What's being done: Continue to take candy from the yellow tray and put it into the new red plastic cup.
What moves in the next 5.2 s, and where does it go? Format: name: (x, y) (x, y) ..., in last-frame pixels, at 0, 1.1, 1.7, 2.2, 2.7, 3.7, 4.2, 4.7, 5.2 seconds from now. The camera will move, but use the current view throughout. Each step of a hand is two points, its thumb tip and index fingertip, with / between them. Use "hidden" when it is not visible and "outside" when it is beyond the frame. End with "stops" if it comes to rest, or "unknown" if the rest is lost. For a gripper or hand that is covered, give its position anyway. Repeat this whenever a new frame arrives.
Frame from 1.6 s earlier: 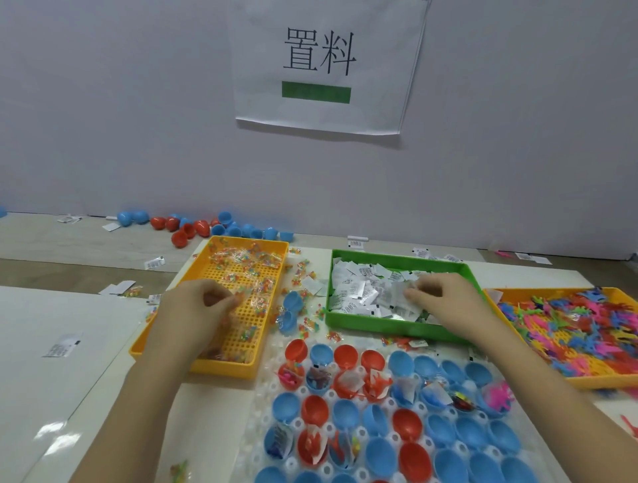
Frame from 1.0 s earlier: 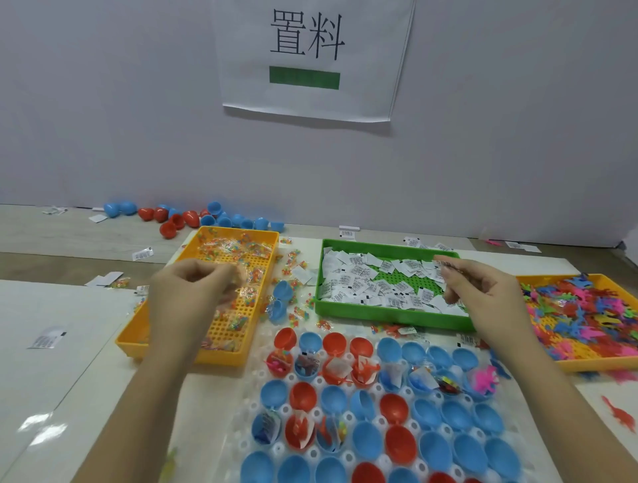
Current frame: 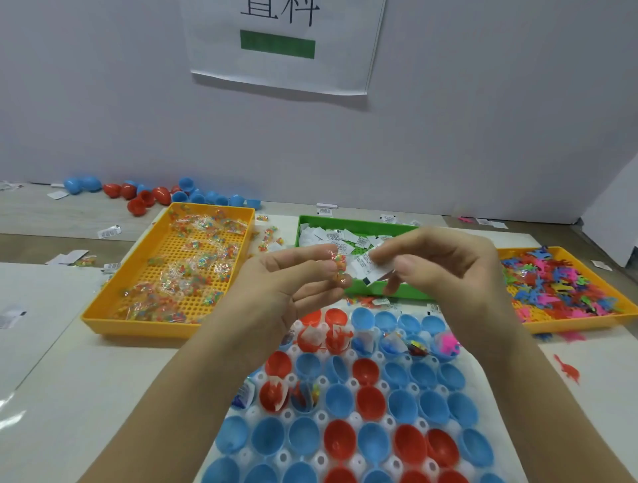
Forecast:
white printed paper slip: (371, 268) (356, 281) (339, 282) (340, 278) (345, 283) (335, 275) (354, 290) (346, 382) (336, 399)
small red plastic toy: hidden hidden hidden (515, 239) (354, 290) (345, 273) (357, 300) (352, 378) (345, 391)
left hand: (337, 275)/(342, 257) (354, 291)/(372, 262) (326, 301)/(339, 275) (330, 297)/(344, 268) (341, 297)/(354, 271) (340, 292)/(340, 275) (345, 303)/(345, 236) (202, 287)/(201, 269) (207, 289)/(201, 267)
right hand: (387, 260)/(368, 252) (355, 286)/(356, 266) (503, 307)/(507, 298) (525, 233)/(522, 230) (356, 290)/(354, 285) (342, 280)/(342, 277) (354, 297)/(365, 293) (354, 382)/(344, 375) (332, 395)/(335, 398)

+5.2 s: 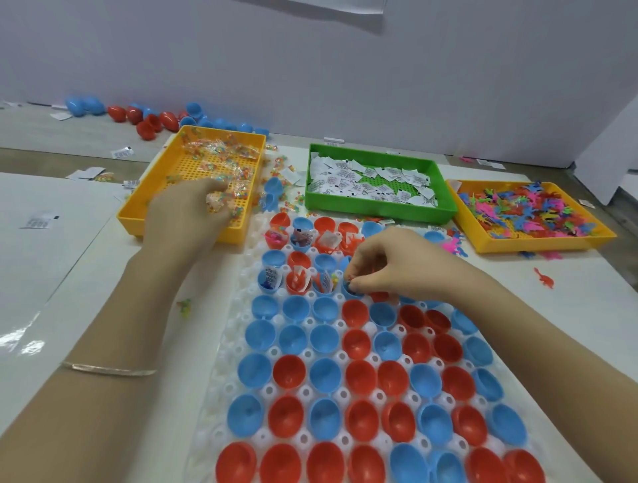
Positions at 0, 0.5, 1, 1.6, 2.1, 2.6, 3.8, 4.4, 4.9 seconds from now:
clear candy packet: (219, 202) hidden hidden hidden (277, 168) (299, 164) (300, 149) (310, 144) hidden
white printed paper slip: hidden hidden hidden hidden hidden hidden hidden (409, 176) (331, 148)
left hand: (229, 201)/(222, 182) (205, 201)/(205, 197) (197, 152)/(187, 142) (208, 160)/(212, 146) (282, 164)/(279, 148) (301, 145)/(297, 136) (300, 131)/(292, 117) (305, 135)/(308, 117) (332, 148)/(335, 128)
right hand: (347, 283)/(350, 284) (389, 215)/(386, 201) (388, 175)/(383, 167) (364, 184)/(363, 186) (360, 180)/(364, 182) (406, 171)/(411, 176) (396, 196)/(397, 202) (393, 178)/(399, 176) (337, 139)/(334, 109)

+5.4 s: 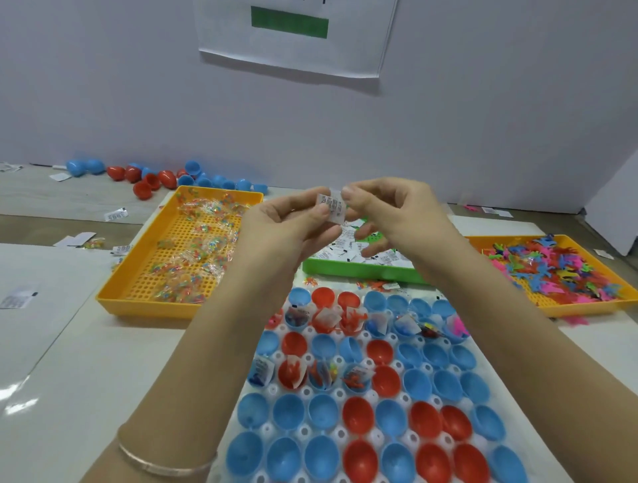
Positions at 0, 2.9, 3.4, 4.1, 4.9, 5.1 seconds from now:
white printed paper slip: (332, 206) (387, 378) stops
small blue plastic toy: hidden hidden hidden (391, 375) (403, 353) (404, 359)

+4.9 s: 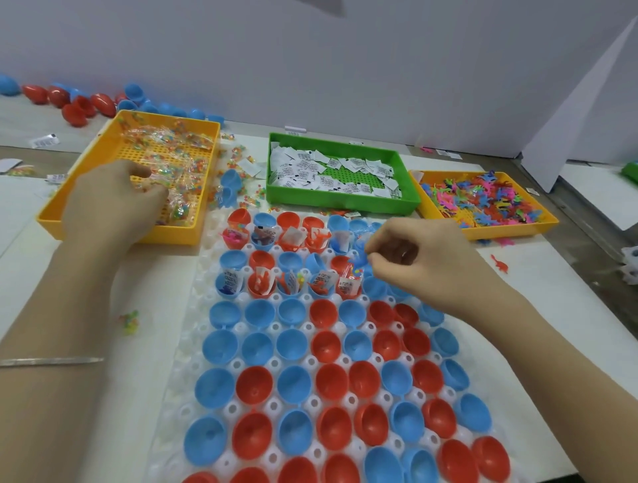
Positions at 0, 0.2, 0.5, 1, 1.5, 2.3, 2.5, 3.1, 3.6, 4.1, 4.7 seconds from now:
small blue plastic toy: (363, 256) (363, 258) (349, 279) (347, 281) (348, 285) stops
clear candy packet: hidden hidden hidden hidden hidden (100, 124) (150, 115) (222, 126) (248, 131) (263, 114) (272, 120)
left hand: (160, 180)/(144, 168) (162, 180)/(145, 169) (161, 180)/(144, 169) (161, 180)/(145, 168) (161, 182)/(145, 170) (83, 121)/(105, 123) (142, 103)/(153, 116) (229, 127)/(235, 130) (252, 128)/(256, 129) (252, 110)/(273, 112) (268, 119)/(279, 106)
right hand: (372, 258)/(367, 257) (372, 261)/(370, 260) (358, 275)/(356, 276) (358, 284)/(358, 282) (359, 290)/(359, 278) (357, 176)/(354, 175) (332, 164)/(329, 163) (319, 175)/(314, 165) (293, 117)/(295, 86) (299, 107)/(304, 91) (285, 108)/(291, 95)

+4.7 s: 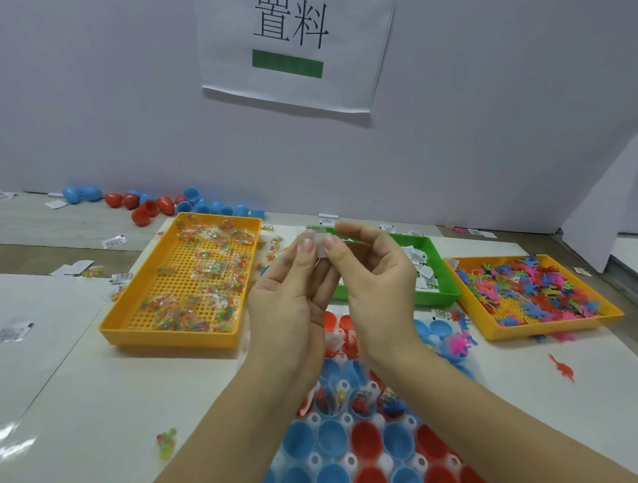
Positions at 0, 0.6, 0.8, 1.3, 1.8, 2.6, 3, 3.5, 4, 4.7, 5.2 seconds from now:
clear candy packet: (315, 245) (318, 245) hidden hidden hidden (350, 246) (374, 253) hidden hidden hidden hidden
white printed paper slip: (321, 244) (332, 251) (338, 260) (347, 267) (358, 260) (355, 254) (392, 259) (439, 383) (428, 406) (421, 410) (421, 409)
small pink plastic toy: hidden hidden hidden (428, 253) (359, 262) (356, 256) (383, 261) (439, 388) (435, 401) (422, 406) (422, 403)
left hand: (312, 245)/(321, 231) (322, 252)/(327, 240) (329, 257)/(333, 247) (341, 264)/(342, 253) (368, 268)/(374, 250) (359, 255)/(379, 249) (376, 266)/(387, 241) (259, 226)/(278, 219) (212, 292)/(200, 271) stops
right hand: (327, 236)/(333, 226) (492, 312)/(491, 300) (494, 302)/(497, 301) (432, 271)/(433, 258) (372, 269)/(370, 255) (356, 270)/(360, 267) (383, 266)/(380, 248) (439, 386)/(440, 380) (428, 405)/(426, 400) (411, 403)/(430, 404) (410, 402)/(413, 396)

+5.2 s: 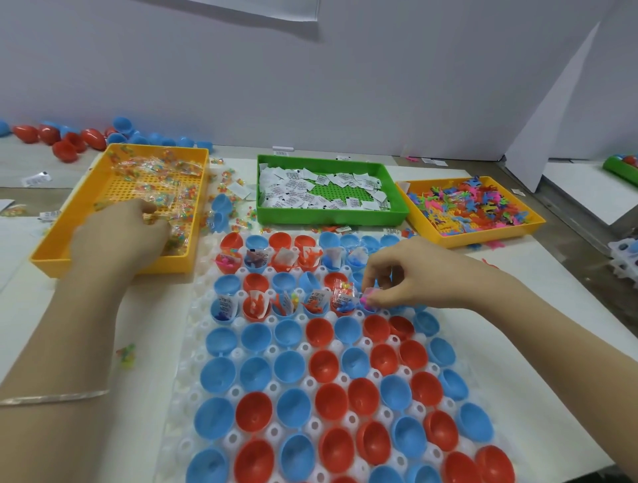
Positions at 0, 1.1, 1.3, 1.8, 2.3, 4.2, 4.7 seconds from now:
clear candy packet: hidden hidden hidden (193, 166) (237, 177) hidden hidden
left hand: (162, 219)/(149, 206) (101, 200)/(94, 187) (110, 175)/(92, 168) (183, 148)/(187, 153) (246, 177)/(242, 166) (290, 196)/(301, 165) (306, 188)/(310, 155)
right hand: (359, 299)/(361, 293) (364, 249)/(348, 215) (348, 209)/(336, 183) (293, 164)/(288, 157) (306, 205)/(308, 204) (450, 221)/(451, 225) (344, 157)/(339, 152)

